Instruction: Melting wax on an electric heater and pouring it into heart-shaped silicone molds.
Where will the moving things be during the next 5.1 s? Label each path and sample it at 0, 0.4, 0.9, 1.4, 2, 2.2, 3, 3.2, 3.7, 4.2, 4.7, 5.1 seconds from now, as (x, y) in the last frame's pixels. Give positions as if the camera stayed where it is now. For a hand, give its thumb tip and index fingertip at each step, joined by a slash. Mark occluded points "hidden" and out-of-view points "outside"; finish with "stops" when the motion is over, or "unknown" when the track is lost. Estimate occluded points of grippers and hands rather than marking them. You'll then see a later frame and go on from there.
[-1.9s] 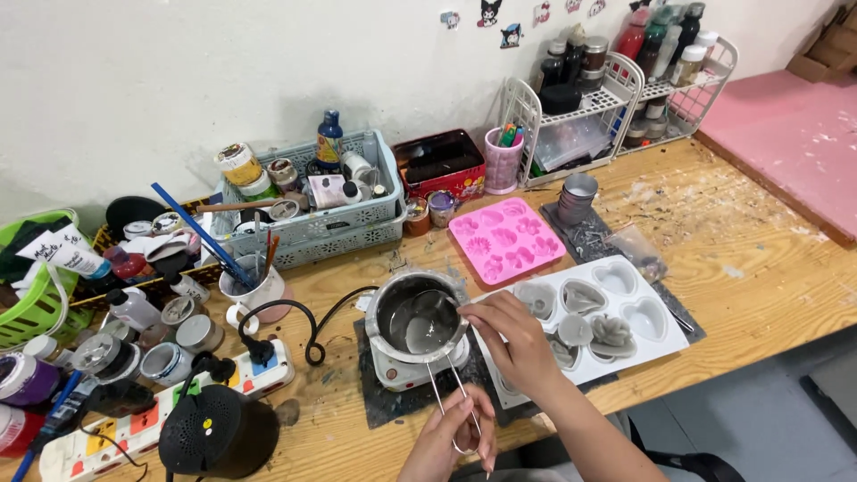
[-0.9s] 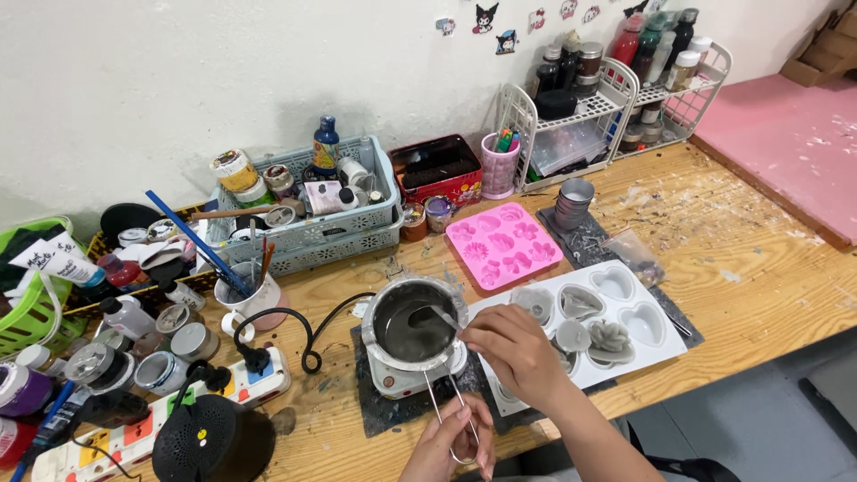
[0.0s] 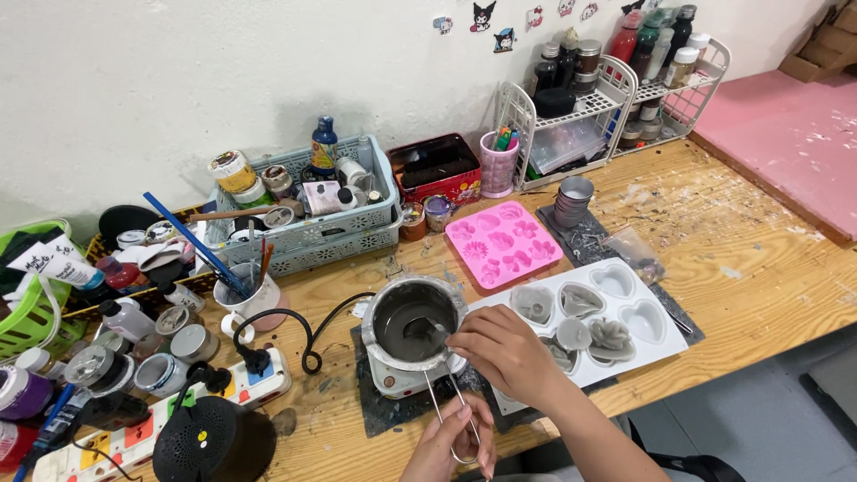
metal spoon: (439, 333) (438, 322) (449, 320) (455, 317) (450, 317) (456, 312) (446, 306) (441, 299) (429, 305) (432, 311) (433, 317) (439, 307)
gray wax chunk: hidden hidden (405, 347) (427, 332) (408, 342) (412, 336) (416, 338) (416, 336) (410, 341) (413, 342) (409, 342) hidden
right hand: (461, 354)/(453, 339) (463, 344)/(453, 327) (467, 326)/(463, 316) (479, 307)/(473, 306) (468, 309)/(461, 308) (475, 300)/(465, 300) (472, 308)/(466, 302) (466, 310)/(460, 304) (455, 318)/(447, 308) (457, 330)/(451, 317) (460, 342)/(452, 327) (464, 334)/(460, 320)

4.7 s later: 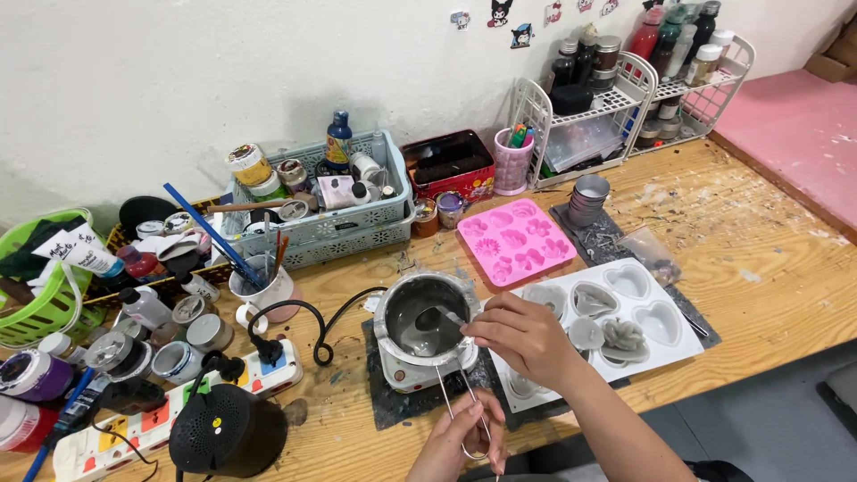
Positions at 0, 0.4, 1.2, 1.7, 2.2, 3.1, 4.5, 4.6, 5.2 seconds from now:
metal spoon: (449, 316) (455, 306) (452, 308) (455, 297) (459, 313) (458, 305) stops
left hand: (477, 401)/(495, 418) (477, 399)/(497, 415) (464, 392)/(477, 418) (467, 393)/(482, 417) (467, 393)/(483, 416) (466, 393)/(484, 416) (468, 393)/(485, 416) (468, 393)/(485, 416) (460, 394)/(480, 415)
right hand: (476, 342)/(468, 326) (480, 334)/(476, 319) (473, 336)/(463, 321) (481, 324)/(473, 308) (475, 320)/(471, 313) (485, 329)/(479, 316) (487, 326)/(481, 314) stops

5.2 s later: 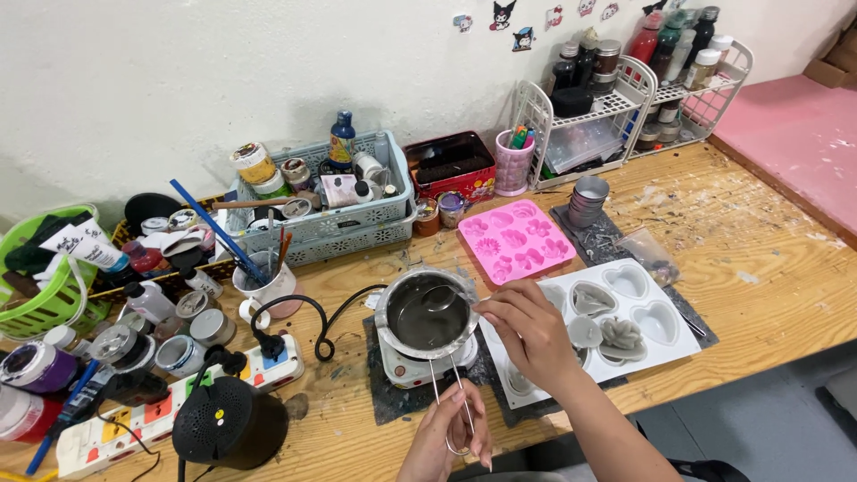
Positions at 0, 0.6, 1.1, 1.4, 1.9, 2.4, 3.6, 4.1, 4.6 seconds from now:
metal spoon: (459, 296) (453, 301) (464, 301) (441, 293) (460, 304) (450, 297) (436, 308) (441, 302) (457, 317)
right hand: (487, 317)/(481, 304) (474, 312)/(470, 304) (484, 287)/(475, 287) (466, 310)/(457, 299) (485, 289)/(475, 291) (482, 307)/(475, 300) (452, 333)/(446, 320) (459, 320)/(455, 309) (470, 303)/(465, 304)

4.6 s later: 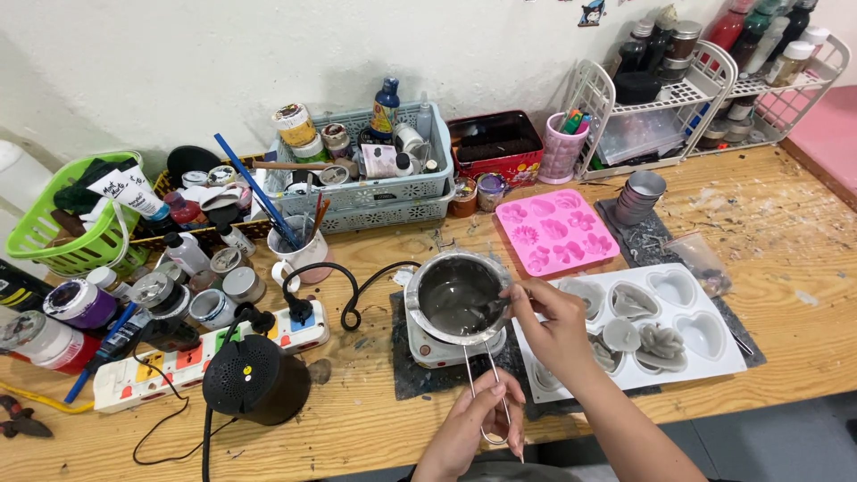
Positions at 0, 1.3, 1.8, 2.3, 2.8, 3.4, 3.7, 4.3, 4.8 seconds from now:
metal spoon: (497, 305) (495, 283) (497, 305) (493, 310) (502, 302) (500, 283) (503, 304) (501, 286) (485, 285)
right hand: (513, 292)/(507, 293) (523, 299)/(518, 291) (520, 318)/(516, 307) (514, 303)/(508, 300) (519, 299)/(514, 296) (534, 280)/(525, 275) (522, 299)/(519, 293) (530, 278)/(521, 274) (505, 311)/(503, 298)

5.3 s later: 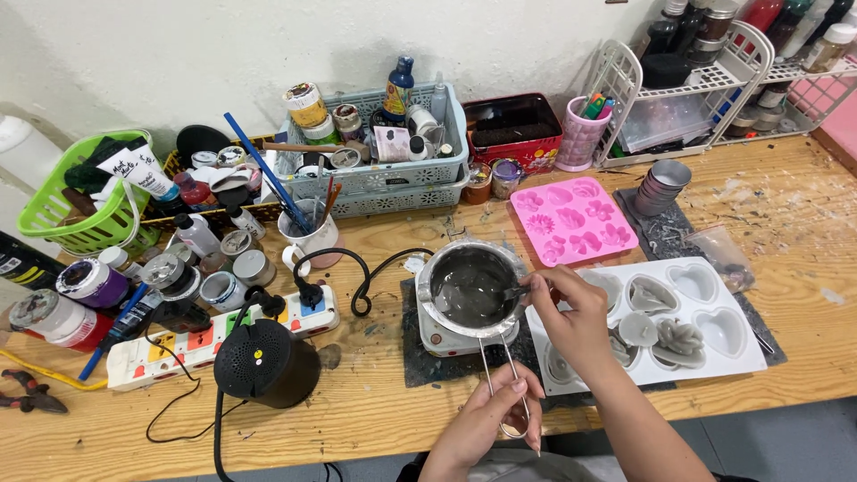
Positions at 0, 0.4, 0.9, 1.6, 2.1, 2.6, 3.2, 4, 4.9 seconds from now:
metal spoon: (514, 292) (514, 287) (508, 287) (508, 280) (515, 295) (513, 284) (495, 289) (513, 286) (511, 299)
gray wax chunk: (455, 295) (451, 295) (466, 292) (469, 283) (466, 286) (462, 289) (455, 296) (446, 304) hidden
right hand: (532, 281)/(526, 279) (542, 272)/(533, 274) (539, 272)/(530, 271) (557, 263)/(546, 267) (534, 289)/(529, 285) (547, 273)/(535, 272) (517, 304)/(513, 292) (550, 270)/(536, 272) (538, 285)/(527, 284)

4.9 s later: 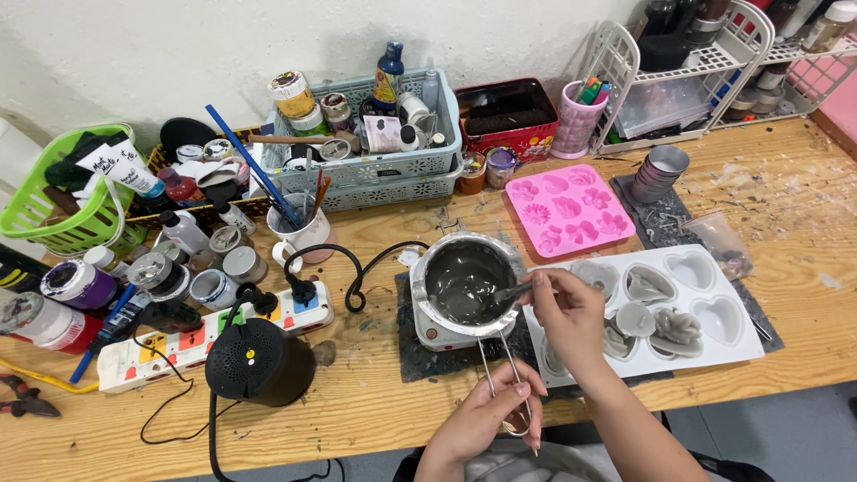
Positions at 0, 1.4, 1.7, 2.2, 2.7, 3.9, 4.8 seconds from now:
right hand: (536, 278)/(525, 277) (546, 263)/(531, 266) (546, 263)/(535, 263) (533, 297)/(529, 286) (544, 275)/(529, 278) (535, 308)/(531, 298) (560, 289)/(548, 290)

